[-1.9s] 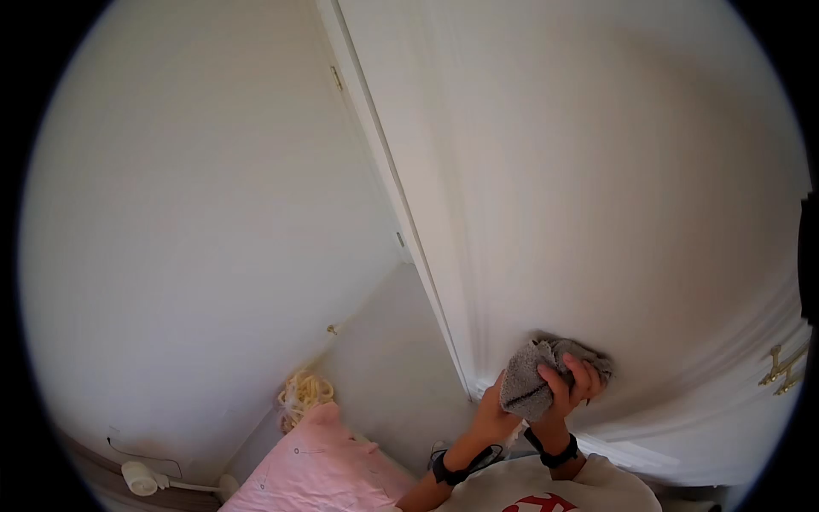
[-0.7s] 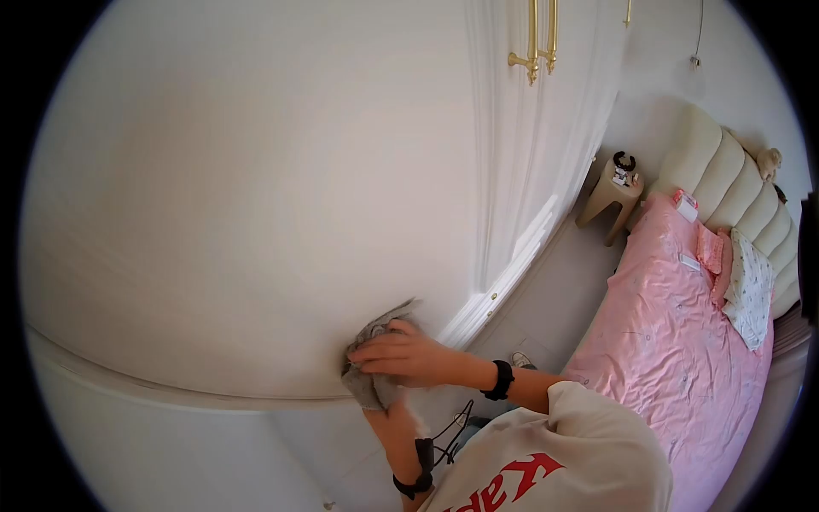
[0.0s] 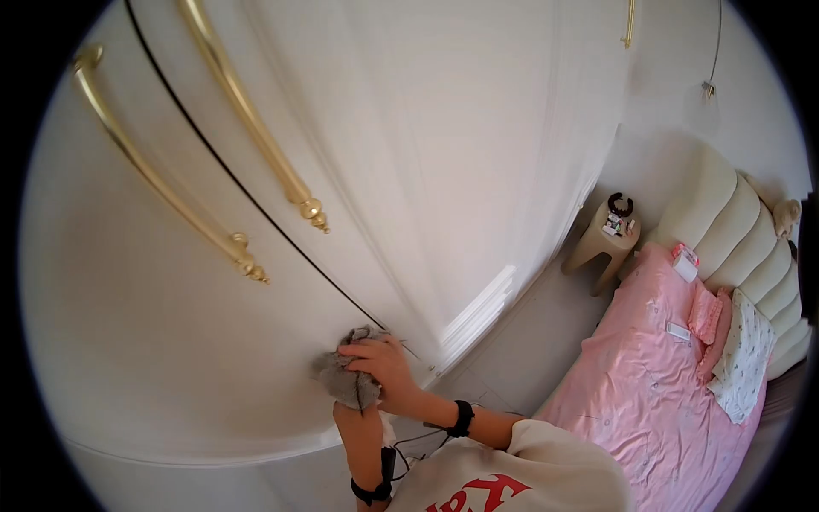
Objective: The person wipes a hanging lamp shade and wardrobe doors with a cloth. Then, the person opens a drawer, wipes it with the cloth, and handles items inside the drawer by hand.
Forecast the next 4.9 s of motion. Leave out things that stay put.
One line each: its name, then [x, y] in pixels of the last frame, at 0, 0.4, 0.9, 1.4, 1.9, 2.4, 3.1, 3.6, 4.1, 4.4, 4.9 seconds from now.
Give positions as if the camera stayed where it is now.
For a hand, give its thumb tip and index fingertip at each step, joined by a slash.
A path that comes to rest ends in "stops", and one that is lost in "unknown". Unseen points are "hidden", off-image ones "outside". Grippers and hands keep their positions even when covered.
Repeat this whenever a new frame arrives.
grey cleaning cloth: [348, 372] [391, 354] [345, 389] [344, 421] [393, 422] [408, 460] [415, 477] [417, 465] [421, 468] [421, 470] [405, 484]
crumpled white tissue: [370, 445] [425, 403] [394, 433] [380, 454] [399, 453] [416, 484] [424, 497] [424, 485] [422, 491] [424, 493] [436, 504]
wide white drawer: hidden hidden hidden hidden [431, 369] [422, 370] [441, 398] [443, 403] [441, 402] stops
left hand: [366, 386]/[366, 380] [407, 369]/[401, 368] [367, 404]/[357, 395] [349, 428]/[351, 423] [381, 433]/[388, 437] [399, 469]/[403, 472] [401, 485]/[406, 489] [403, 472]/[404, 475] [408, 470]/[405, 474] [409, 472]/[405, 477] [423, 485]/[416, 484]
right hand: [357, 384]/[351, 369] [397, 359]/[395, 340] [352, 392]/[339, 386] [363, 426]/[339, 422] [437, 366]/[444, 356] [432, 368]/[435, 369] [478, 413]/[482, 408] [482, 419]/[485, 414] [484, 424]/[489, 415] [474, 467]/[467, 456] [414, 483]/[404, 475]

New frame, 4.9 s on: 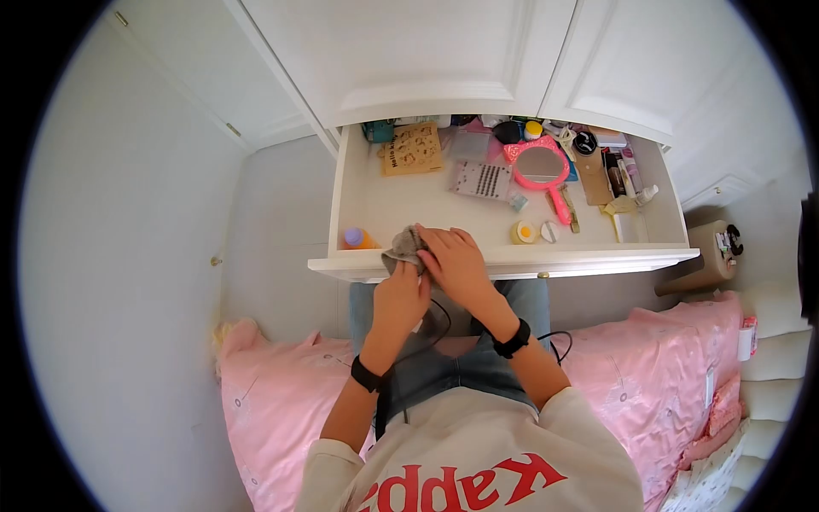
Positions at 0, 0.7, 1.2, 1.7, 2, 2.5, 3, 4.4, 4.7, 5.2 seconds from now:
grey cleaning cloth: [406, 248] [538, 238] [407, 244] [401, 261] [405, 254] [469, 243] [467, 242] [460, 230] stops
crumpled white tissue: [417, 324] [414, 317] [411, 313] [297, 279] [299, 256] hidden hidden hidden hidden hidden
left hand: [427, 273]/[416, 266] [546, 259]/[535, 248] [425, 265]/[416, 255] [277, 259]/[273, 244] [283, 225]/[287, 213] [314, 386]/[313, 367] [363, 455]/[358, 440] [333, 485]/[328, 474] [349, 467]/[344, 460] [360, 451]/[356, 446]
right hand: [423, 254]/[421, 227] [554, 236]/[554, 229] [420, 239]/[428, 240] [410, 238]/[412, 237] [417, 236]/[417, 238] [482, 222]/[482, 225] [485, 222]/[484, 224] [473, 216]/[478, 225] stops

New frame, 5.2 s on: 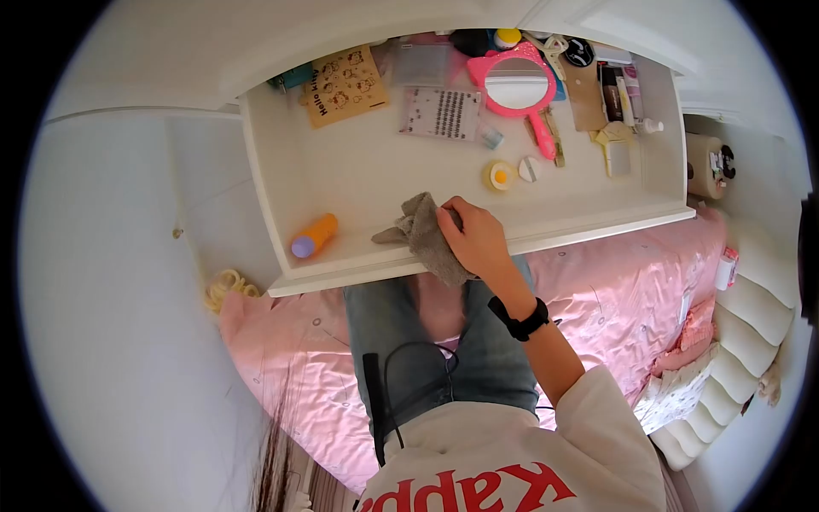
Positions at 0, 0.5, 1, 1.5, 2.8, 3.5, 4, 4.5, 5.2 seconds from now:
grey cleaning cloth: [429, 236] [425, 240] [424, 240] [429, 250] [367, 253] [387, 259] [490, 254] [480, 253] [465, 253]
wide white drawer: [471, 164] [475, 165] [478, 156] [483, 156] [468, 130] stops
left hand: [381, 417]/[376, 409] [377, 408]/[373, 402] [381, 401]/[378, 398] [399, 416]/[394, 412] [361, 256]/[353, 253] [370, 253]/[367, 244] [461, 252]/[455, 224] [333, 270]/[335, 251] [471, 253]/[459, 238]
right hand: [442, 212]/[448, 215] [440, 214]/[447, 215] [438, 215]/[445, 220] [442, 223]/[446, 219] [376, 282]/[382, 257] [396, 281]/[401, 255] [499, 252]/[514, 235] [337, 282]/[338, 268] [460, 254]/[466, 247]

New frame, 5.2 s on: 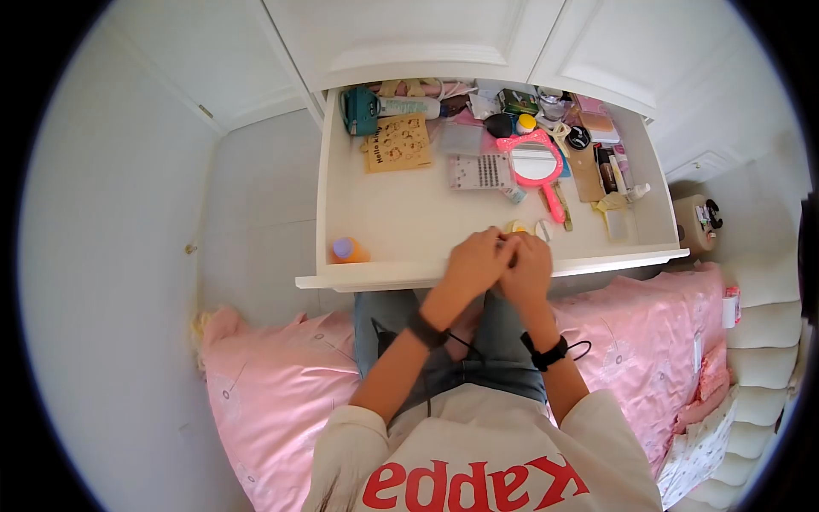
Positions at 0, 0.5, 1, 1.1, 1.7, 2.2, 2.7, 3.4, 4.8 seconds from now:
grey cleaning cloth: [507, 248] [389, 266] [533, 254] [533, 253] [438, 260] [457, 255] [503, 249] [502, 242] [512, 253]
translucent plastic case: [461, 138] [461, 138] [461, 138] [461, 138] [461, 138] [461, 138] [462, 133] [462, 129] [473, 235]
left hand: [513, 242]/[500, 240] [385, 266]/[378, 249] [537, 266]/[525, 236] [539, 266]/[527, 236] [446, 269]/[435, 242] [466, 259]/[448, 234] [483, 153]/[458, 133] [483, 135]/[441, 127] [469, 248]/[480, 229]
right hand: [504, 247]/[507, 243] [387, 273]/[385, 252] [527, 261]/[535, 241] [525, 260]/[534, 241] [433, 268]/[442, 245] [449, 266]/[458, 237] [509, 256]/[518, 237] [509, 255]/[517, 234] [515, 252]/[523, 225]

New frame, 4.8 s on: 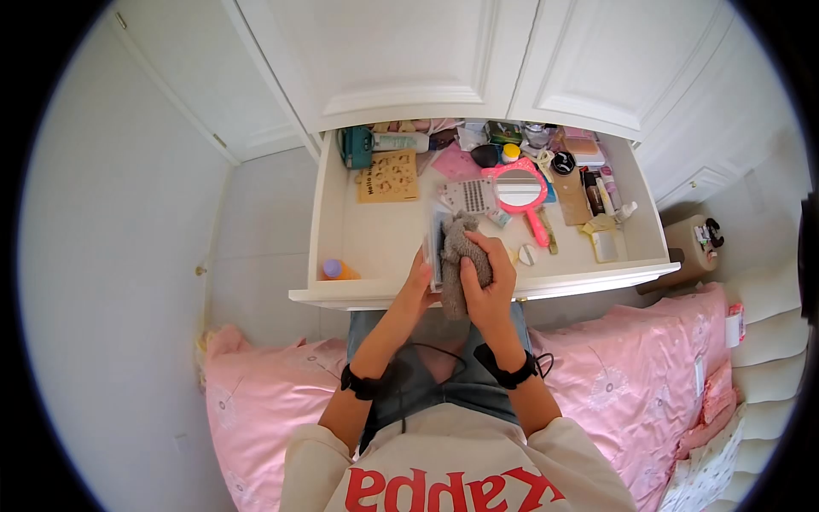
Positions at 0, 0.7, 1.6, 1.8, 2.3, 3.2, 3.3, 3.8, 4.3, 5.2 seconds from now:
grey cleaning cloth: [461, 262] [447, 298] [483, 272] [485, 271] [484, 269] [480, 267] [482, 265] [484, 258] stops
translucent plastic case: [435, 251] [420, 275] [457, 195] [475, 193] [464, 199] [432, 226] stops
false eyelash tray: [470, 197] [470, 197] [470, 197] [470, 197] [470, 197] [448, 214] stops
brown makeup palette box: [443, 138] [443, 138] [443, 138] [443, 138] [443, 138] [443, 138] [443, 138] [442, 141] [445, 140] [445, 173]
left hand: [421, 258]/[439, 245] [426, 306]/[418, 266] [458, 219]/[432, 186] [464, 220]/[460, 173] [474, 197]/[464, 168] [444, 187]/[431, 180] [448, 169]/[441, 163] [453, 151]/[448, 142] [441, 141]/[437, 133] [445, 157]/[434, 149]
right hand: [464, 261]/[470, 236] [448, 302]/[444, 287] [493, 264]/[494, 251] [492, 268]/[493, 252] [491, 267]/[492, 250] [491, 266]/[492, 248] [490, 268]/[492, 249] [489, 274]/[491, 251] [490, 271]/[491, 247] [492, 266]/[495, 247]

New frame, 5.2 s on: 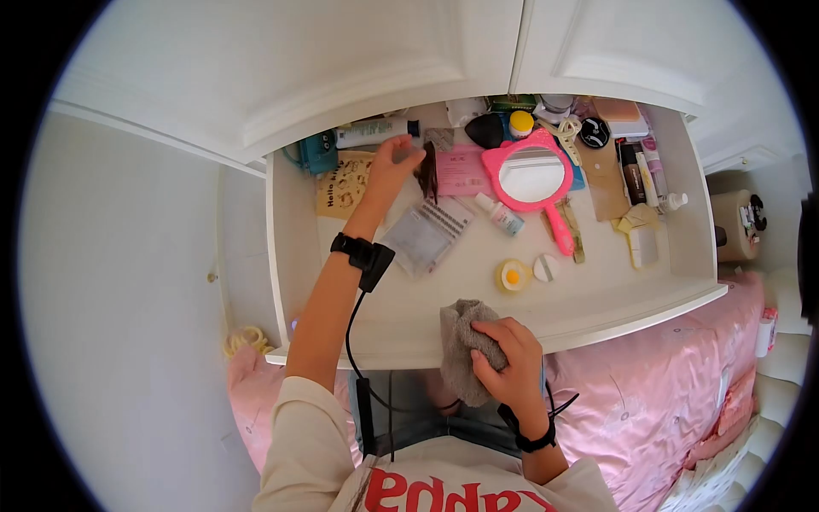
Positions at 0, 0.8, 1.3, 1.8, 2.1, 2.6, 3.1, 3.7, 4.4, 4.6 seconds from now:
grey cleaning cloth: [468, 348] [467, 355] [463, 353] [465, 367] [475, 384] [489, 473] [474, 469] [478, 449] [445, 466] [448, 437]
brown makeup palette box: [427, 172] [454, 180] [438, 176] [448, 197] [404, 322] [383, 406] [411, 468] [386, 401] [401, 433] [430, 380]
left hand: [421, 155]/[407, 141] [456, 212]/[431, 156] [447, 198]/[405, 150] [457, 230]/[400, 149] [416, 342]/[341, 284] [401, 402]/[322, 399] [436, 467]/[386, 442] [392, 411]/[381, 389] [374, 427]/[372, 438] [376, 412]/[332, 373]
right hand: [476, 353]/[480, 328] [477, 353]/[481, 331] [474, 353]/[479, 330] [478, 357]/[484, 339] [494, 379]/[500, 362] [527, 484]/[543, 473] [518, 470]/[502, 432] [532, 447]/[504, 401] [442, 438]/[434, 425] [464, 407]/[453, 402]

